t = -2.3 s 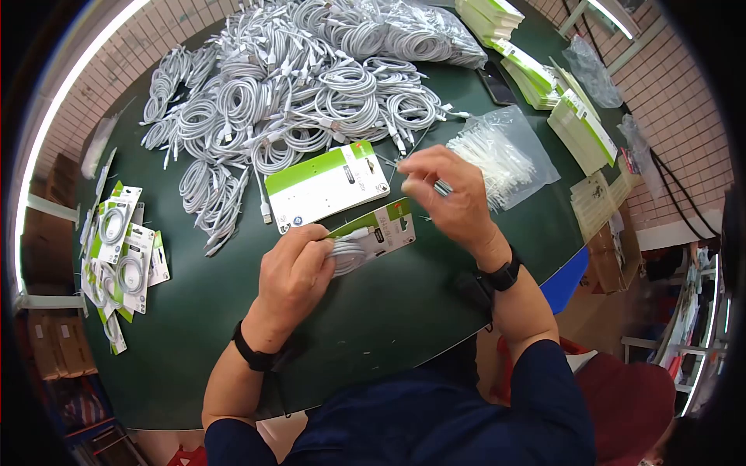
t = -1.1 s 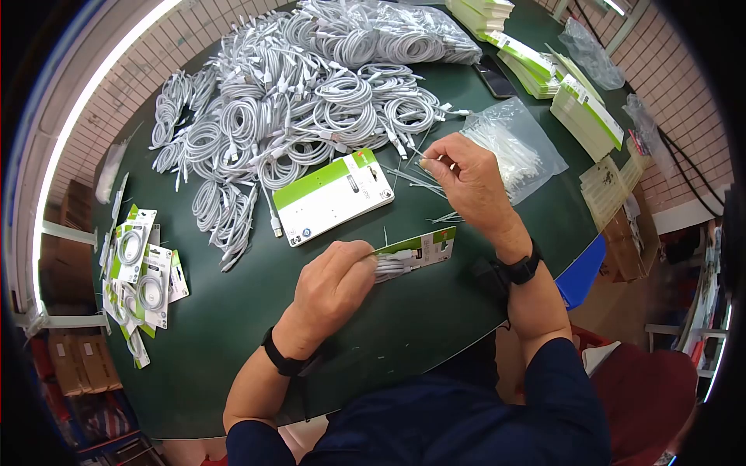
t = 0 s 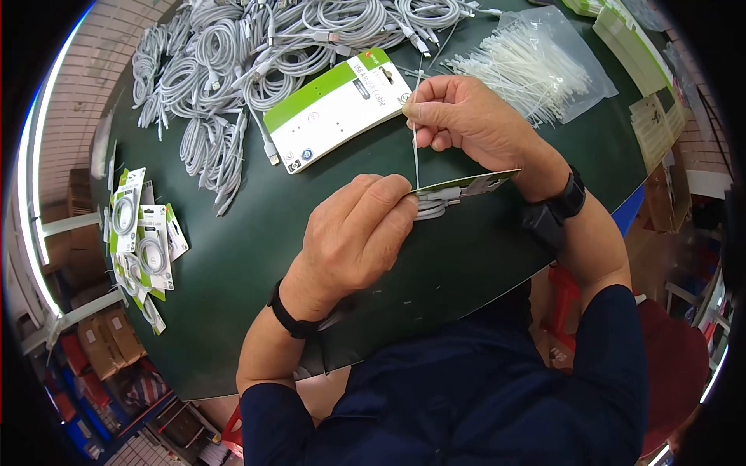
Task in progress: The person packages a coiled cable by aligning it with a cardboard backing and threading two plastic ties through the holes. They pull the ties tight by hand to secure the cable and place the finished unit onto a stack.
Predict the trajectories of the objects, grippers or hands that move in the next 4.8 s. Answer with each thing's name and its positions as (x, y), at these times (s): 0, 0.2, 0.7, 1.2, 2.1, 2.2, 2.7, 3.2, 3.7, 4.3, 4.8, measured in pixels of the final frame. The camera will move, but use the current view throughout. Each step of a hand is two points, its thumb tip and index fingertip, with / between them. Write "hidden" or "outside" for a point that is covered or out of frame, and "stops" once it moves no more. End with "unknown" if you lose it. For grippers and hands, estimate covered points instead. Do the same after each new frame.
green and white backing card: (452, 189) (453, 191) (452, 192) (454, 192) (445, 196) (436, 196) (403, 207) (410, 212) (410, 213) (417, 213) (416, 213)
coiled white USB cable: (430, 206) (431, 208) (430, 209) (431, 208) (426, 211) (410, 216) (393, 199) (405, 205) (409, 206) stops
white zip tie: (415, 134) (414, 140) (410, 153) (420, 185) (421, 171) (421, 167) (376, 135) (383, 153) (377, 148) (379, 141) (375, 146)
left hand: (407, 216)/(409, 200) (406, 219)/(409, 202) (406, 220)/(409, 202) (406, 216)/(406, 204) (400, 211)/(400, 201) (394, 208)/(394, 191) (373, 187)/(372, 173) (380, 192)/(385, 181) (383, 194)/(389, 180) stops
right hand: (407, 109)/(408, 115) (405, 115)/(406, 120) (401, 134)/(405, 138) (407, 168)/(413, 173) (412, 152)/(403, 143) (427, 112)/(416, 105) (403, 189)/(405, 166) (389, 169)/(395, 150) (381, 154)/(388, 150) (379, 149)/(383, 141) (379, 154)/(370, 141)

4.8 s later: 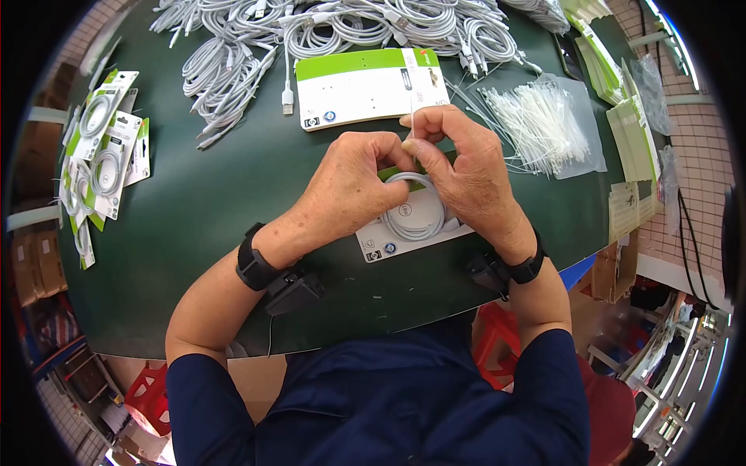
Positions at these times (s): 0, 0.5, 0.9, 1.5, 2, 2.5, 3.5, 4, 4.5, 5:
green and white backing card: (417, 212) (417, 206) (416, 198) (410, 186) (402, 186) (404, 192) (408, 185) (437, 184) (438, 199) (441, 206)
coiled white USB cable: (413, 206) (409, 204) (409, 197) (403, 185) (396, 185) (397, 190) (397, 185) (403, 193) (411, 207) (412, 213)
white zip tie: (413, 134) (408, 176) (415, 172) (418, 162) (414, 161) (406, 163) (401, 160) (390, 164) (410, 177) (430, 154)
left hand: (393, 188)/(406, 175) (402, 184)/(407, 161) (400, 175)/(407, 165) (384, 164)/(399, 150) (378, 162)/(393, 149) (381, 165)/(394, 152) (379, 163)/(395, 152) (377, 163)/(402, 149) (381, 182)/(408, 165) (395, 208)/(447, 175)
right hand: (411, 143)/(412, 128) (423, 185)/(404, 166) (432, 198)/(410, 184) (432, 174)/(427, 171) (426, 182)/(423, 180) (417, 180)/(412, 174) (437, 159)/(453, 119) (433, 213)/(411, 146) (427, 188)/(422, 157) (442, 153)/(447, 150)

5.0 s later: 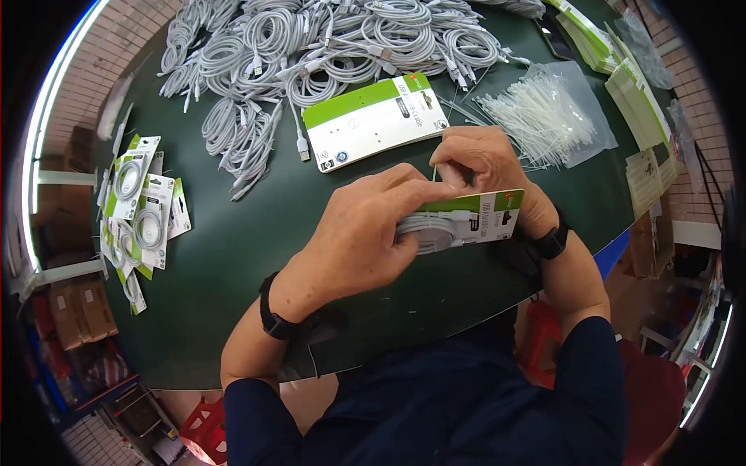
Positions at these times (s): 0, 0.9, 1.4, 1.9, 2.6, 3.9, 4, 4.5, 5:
green and white backing card: (449, 221) (422, 178) (421, 184) (413, 186) (404, 163) (391, 157) (393, 156) (404, 164) (416, 172)
coiled white USB cable: (424, 233) (401, 194) (408, 197) (409, 192) (404, 163) (397, 167) (399, 165) (410, 177) (425, 194)
left hand: (409, 230)/(448, 193) (388, 192)/(408, 151) (394, 193)/(405, 166) (400, 190)/(413, 153) (389, 154)/(350, 96) (383, 165)/(372, 133) (382, 164)/(370, 132) (395, 171)/(389, 145) (372, 177)/(398, 167)
right hand: (446, 171)/(448, 168) (474, 144)/(471, 121) (433, 182)/(437, 168) (434, 179)/(426, 162) (431, 157)/(426, 109) (474, 114)/(475, 98) (481, 113)/(483, 100) (481, 119)/(479, 115) (481, 118)/(483, 115)

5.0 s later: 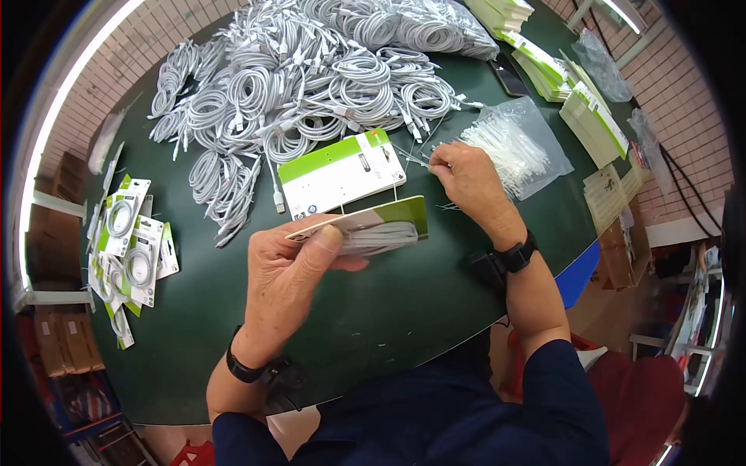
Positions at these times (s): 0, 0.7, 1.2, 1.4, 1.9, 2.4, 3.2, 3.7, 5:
green and white backing card: (367, 221) (293, 174) (299, 177) (320, 184) (333, 194) (333, 194) (353, 209) (406, 272) (365, 229)
coiled white USB cable: (375, 239) (311, 195) (311, 185) hidden hidden hidden hidden hidden (369, 236)
white zip tie: (425, 163) (426, 163) (427, 164) (434, 158) (417, 227) (396, 228) (402, 227) (423, 241) (385, 251)
left hand: (330, 227)/(355, 218) (211, 217)/(251, 166) (266, 226)/(277, 174) (331, 225)/(315, 187) (371, 243)/(336, 222) (371, 245)/(337, 222) (373, 245)/(362, 234) (395, 269)/(392, 264) (359, 229)/(351, 194)
right hand: (436, 166)/(437, 163) (428, 158)/(431, 153) (430, 174)/(435, 167) (431, 189)/(442, 181) (440, 240)/(452, 224) (426, 248)/(433, 233) (410, 235)/(419, 225) (430, 246)/(422, 224) (388, 239)/(384, 239)

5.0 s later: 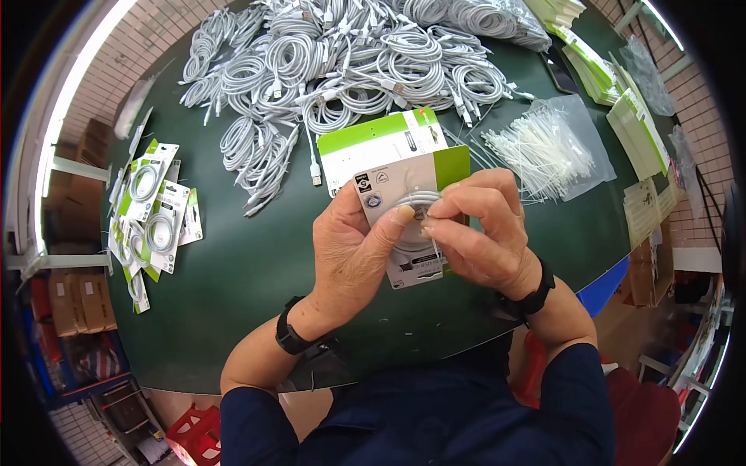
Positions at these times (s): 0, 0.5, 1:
right hand: (434, 226)/(432, 227) (425, 273)/(432, 270) (424, 262)/(439, 262)

